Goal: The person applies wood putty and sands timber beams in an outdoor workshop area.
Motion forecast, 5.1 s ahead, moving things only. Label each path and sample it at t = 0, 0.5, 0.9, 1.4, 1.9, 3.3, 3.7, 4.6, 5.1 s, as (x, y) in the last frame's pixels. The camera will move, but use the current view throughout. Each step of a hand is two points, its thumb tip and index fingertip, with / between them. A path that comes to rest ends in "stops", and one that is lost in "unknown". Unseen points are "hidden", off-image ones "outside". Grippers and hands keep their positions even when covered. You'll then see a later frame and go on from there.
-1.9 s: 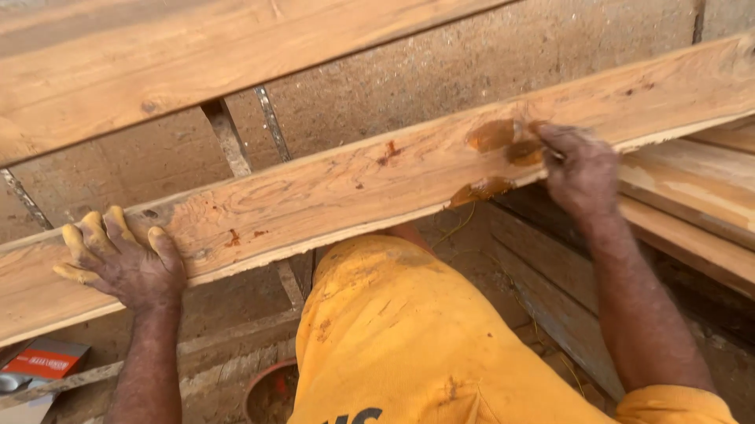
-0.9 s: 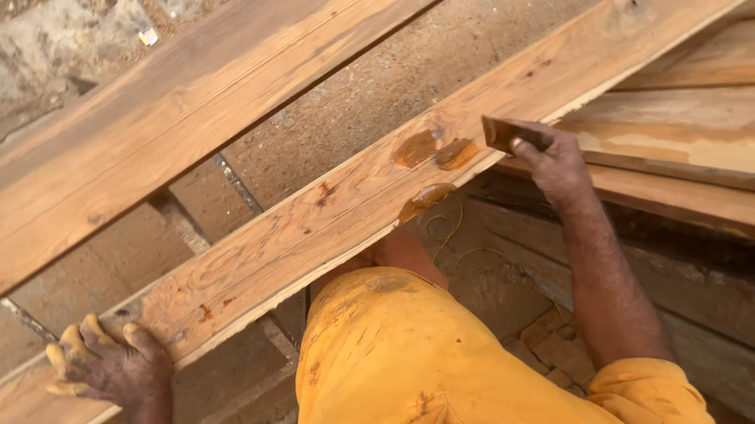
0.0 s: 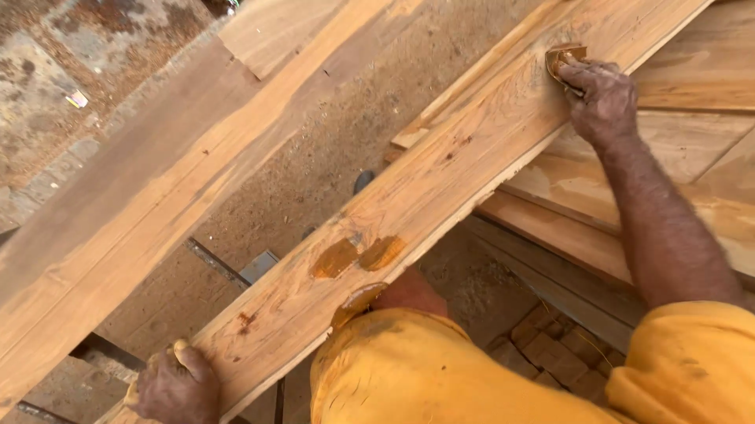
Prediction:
flat metal putty scraper: (569, 66) (544, 51) (568, 74) (555, 66) (599, 46) (412, 344) (355, 353) (332, 373) (357, 423)
left hand: (186, 343)/(185, 357) (182, 346)/(182, 353) (192, 348)/(183, 355) (197, 344)/(190, 355) (197, 344)/(190, 356) outside outside outside outside
right hand: (568, 82)/(558, 68) (557, 66)/(555, 53) (576, 71)/(564, 63) (571, 80)/(561, 66) (592, 58)/(583, 45) (413, 347)/(409, 332) (362, 359)/(362, 343) (346, 392)/(341, 370) outside/(353, 410)

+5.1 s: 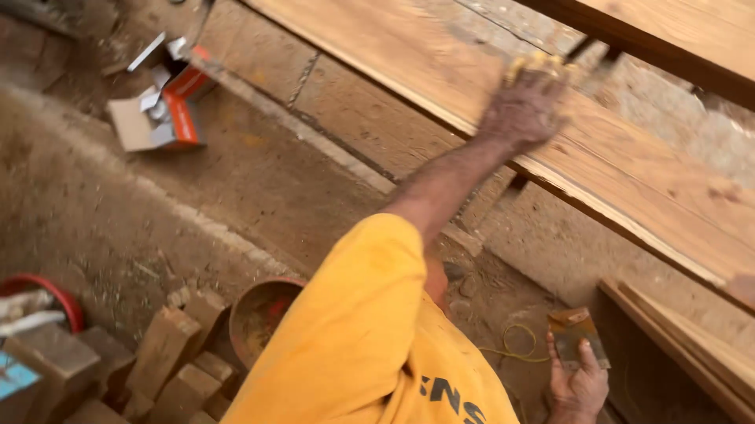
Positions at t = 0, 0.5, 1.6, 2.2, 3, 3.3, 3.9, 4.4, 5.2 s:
flat metal putty scraper: (577, 337) (466, 291) (371, 120) (361, 127) (418, 163) (374, 117) (360, 53) (359, 39) (334, 51)
square mixing board with brown putty: hidden hidden outside outside outside (342, 10) (352, 18) (345, 21) (338, 9)
left hand: (571, 119)/(567, 72) (325, 203)/(319, 183) outside outside (294, 58)/(315, 81) (320, 97)/(333, 112) (267, 102)/(275, 113) (272, 77)/(282, 97) (265, 62)/(276, 75)
right hand: (587, 343)/(591, 328) (470, 288)/(471, 283) (369, 120)/(372, 120) (362, 130)/(372, 123) (417, 163)/(422, 155) (371, 119)/(374, 118) (351, 53)/(362, 45) (359, 40)/(368, 32) (329, 65)/(326, 51)

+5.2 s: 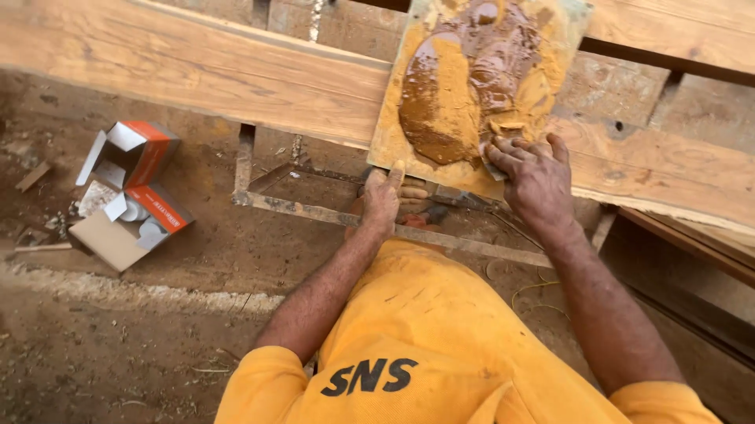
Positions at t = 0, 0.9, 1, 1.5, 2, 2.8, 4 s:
flat metal putty scraper: (505, 144) (527, 163) (562, 180) outside outside outside (544, 102)
square mixing board with brown putty: (478, 90) (431, 96) (424, 93) (447, 92) (512, 82) (503, 88) (503, 71)
left hand: (395, 164)/(393, 168) (353, 175)/(359, 185) (348, 174)/(351, 184) (376, 170)/(366, 169) (412, 159)/(401, 150) (412, 169)/(395, 167) (477, 158)/(460, 175)
right hand: (503, 160)/(489, 143) (532, 167)/(535, 152) (572, 182)/(570, 164) outside outside outside (562, 99)/(542, 99)

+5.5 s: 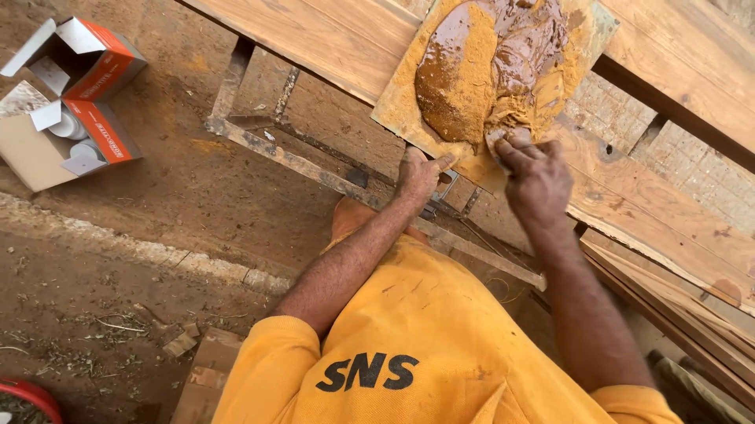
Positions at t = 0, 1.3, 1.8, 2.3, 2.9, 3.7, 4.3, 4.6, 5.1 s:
flat metal putty scraper: (507, 143) (562, 81) (509, 142) (498, 134) (543, 101) (512, 130) (519, 127) (517, 150) (496, 149)
left hand: (450, 156)/(426, 161) (449, 162)/(430, 169) (447, 162)/(424, 168) (452, 160)/(435, 172) stops
right hand: (511, 150)/(501, 138) (565, 93)/(564, 74) (519, 146)/(503, 135) (502, 145)/(486, 139) (557, 110)/(539, 100) (531, 142)/(512, 129) (521, 142)/(509, 129) (523, 157)/(504, 150) (508, 159)/(489, 151)

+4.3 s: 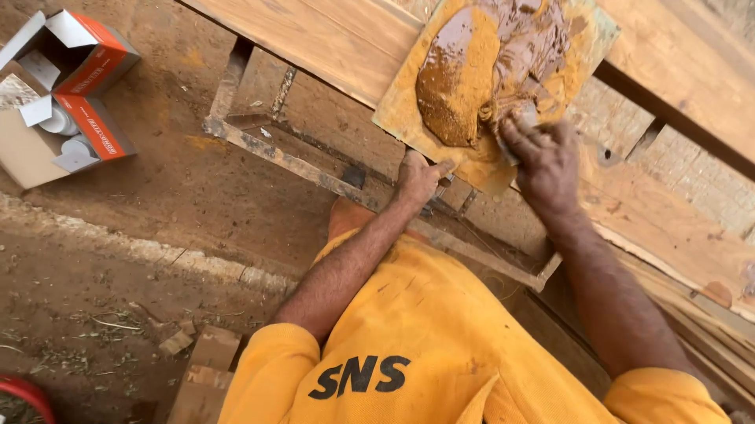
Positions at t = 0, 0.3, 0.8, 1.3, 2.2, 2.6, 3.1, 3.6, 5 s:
flat metal putty scraper: (516, 127) (514, 150) (493, 149) (491, 145) (513, 164) (479, 134) (482, 148) (492, 155) (514, 161)
square mixing board with brown putty: (495, 74) (485, 83) (482, 78) (449, 80) (477, 73) (485, 75) (492, 80) (493, 76) (467, 53)
left hand: (451, 166)/(432, 177) (447, 167)/(430, 178) (447, 165)/(429, 175) (435, 163)/(410, 172) (443, 161)/(422, 166) (440, 161)/(419, 162) (445, 167)/(421, 162) (448, 170)/(427, 184) (452, 166)/(408, 143)
right hand: (518, 142)/(506, 130) (520, 158)/(501, 150) (505, 160)/(486, 152) (500, 163)/(485, 148) (504, 167)/(505, 153) (485, 148)/(478, 146) (486, 149)/(480, 139) (491, 160)/(477, 147) (503, 179)/(509, 156)

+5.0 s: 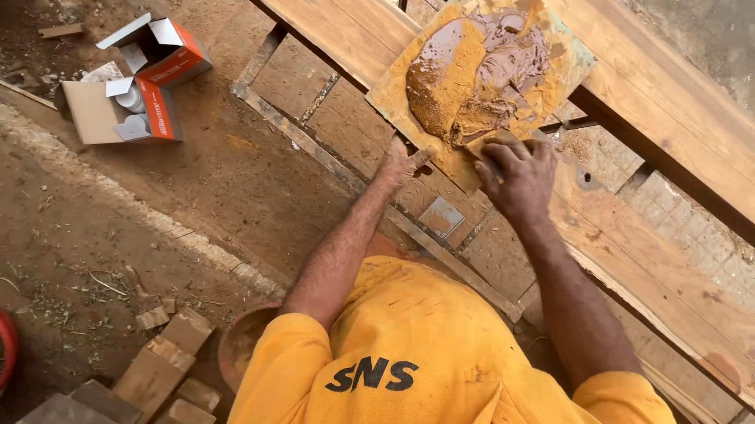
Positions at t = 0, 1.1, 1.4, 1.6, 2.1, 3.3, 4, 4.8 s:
flat metal putty scraper: (491, 153) (470, 165) (401, 149) (352, 123) (216, 20) outside (184, 61) (146, 34)
square mixing board with brown putty: (480, 79) (510, 94) (471, 79) (435, 25) (435, 25) hidden hidden hidden
left hand: (433, 150)/(404, 136) (436, 173)/(401, 136) (366, 168)/(346, 144) (236, 152)/(224, 141) (195, 202)/(193, 208) (64, 95)/(68, 98) (182, 78)/(181, 76) (143, 65)/(146, 64)
right hand: (479, 169)/(487, 148) (492, 168)/(474, 146) (419, 158)/(415, 129) (374, 138)/(368, 114) outside outside (180, 47)/(193, 62) (145, 19)/(152, 33)

